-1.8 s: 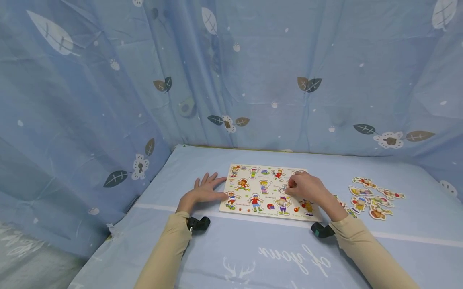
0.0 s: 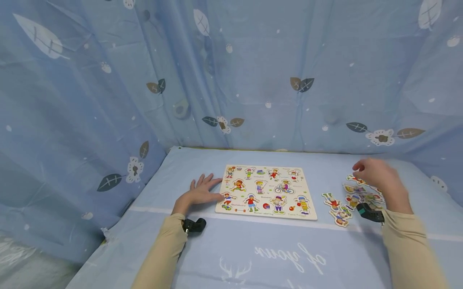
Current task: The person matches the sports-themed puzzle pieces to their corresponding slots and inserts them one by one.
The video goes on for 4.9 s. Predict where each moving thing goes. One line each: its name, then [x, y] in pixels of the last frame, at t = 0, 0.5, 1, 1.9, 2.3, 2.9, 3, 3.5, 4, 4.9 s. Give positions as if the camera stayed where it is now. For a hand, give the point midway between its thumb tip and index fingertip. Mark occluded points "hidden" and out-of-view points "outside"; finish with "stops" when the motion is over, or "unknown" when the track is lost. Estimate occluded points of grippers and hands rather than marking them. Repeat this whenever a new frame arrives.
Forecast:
puzzle piece of a blond child in purple: [354, 189] [354, 189] [352, 189] [343, 182] [330, 178] [319, 177] [317, 177] [300, 178] [275, 178] [260, 185]
right hand: [354, 175] [356, 190] [355, 191] [341, 183] [327, 179] [315, 178] [313, 178] [297, 179] [271, 179] [258, 183]

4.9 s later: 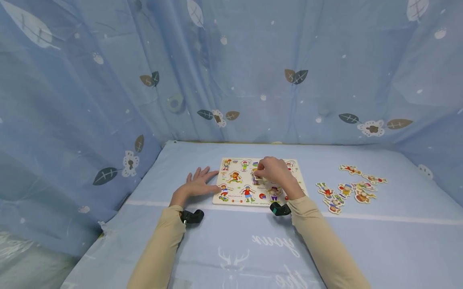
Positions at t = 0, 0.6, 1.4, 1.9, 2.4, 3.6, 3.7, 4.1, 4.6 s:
right hand: [254, 175] [254, 179] [272, 163] [298, 161] [347, 167] [359, 187] [359, 187] [361, 186] [361, 184]

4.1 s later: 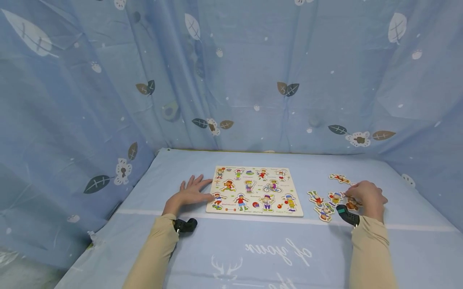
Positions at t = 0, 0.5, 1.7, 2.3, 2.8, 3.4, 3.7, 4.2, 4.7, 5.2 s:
puzzle piece of a child in a green top: [349, 193] [347, 192] [341, 181] [316, 170] [270, 165] [240, 170] [237, 174] stops
right hand: [350, 195] [349, 192] [342, 181] [311, 170] [265, 166] [237, 169] [234, 172] stops

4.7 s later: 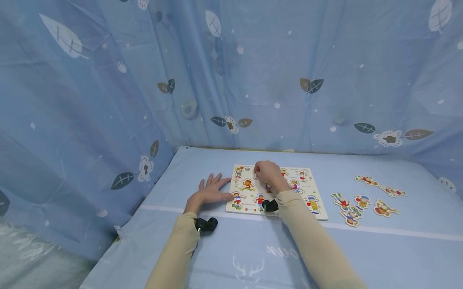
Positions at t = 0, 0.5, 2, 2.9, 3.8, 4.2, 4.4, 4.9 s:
right hand: [254, 172] [253, 172] [293, 170] [337, 194] [338, 200] [339, 200] [338, 199] [336, 196]

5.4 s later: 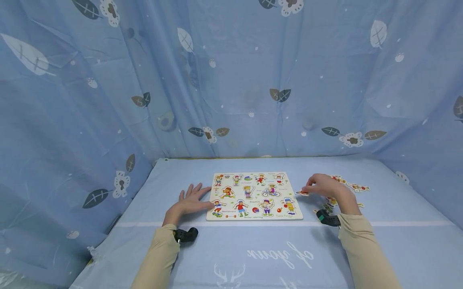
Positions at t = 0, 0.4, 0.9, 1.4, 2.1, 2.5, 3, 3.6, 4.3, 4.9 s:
puzzle piece of a skater in a red top: [304, 193] [292, 188] [278, 186] [265, 192] [251, 196] [240, 206] stops
right hand: [303, 192] [294, 188] [279, 186] [264, 193] [251, 196] [243, 205] [240, 208] [242, 203] [256, 172] [319, 157]

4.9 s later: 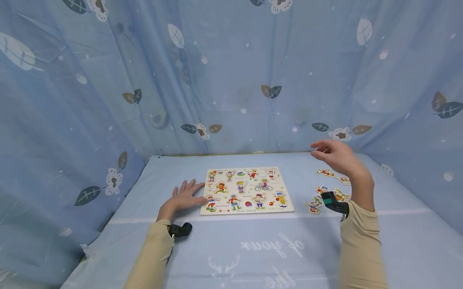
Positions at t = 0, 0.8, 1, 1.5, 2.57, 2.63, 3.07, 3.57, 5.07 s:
basketball player puzzle piece: [322, 190] [322, 190] [322, 190] [322, 190] [322, 191] [322, 191] [324, 186] [324, 178] [282, 197]
right hand: [308, 150] [320, 167] [319, 174] [320, 184] [320, 191] [320, 191] [323, 186] [323, 179] [281, 193]

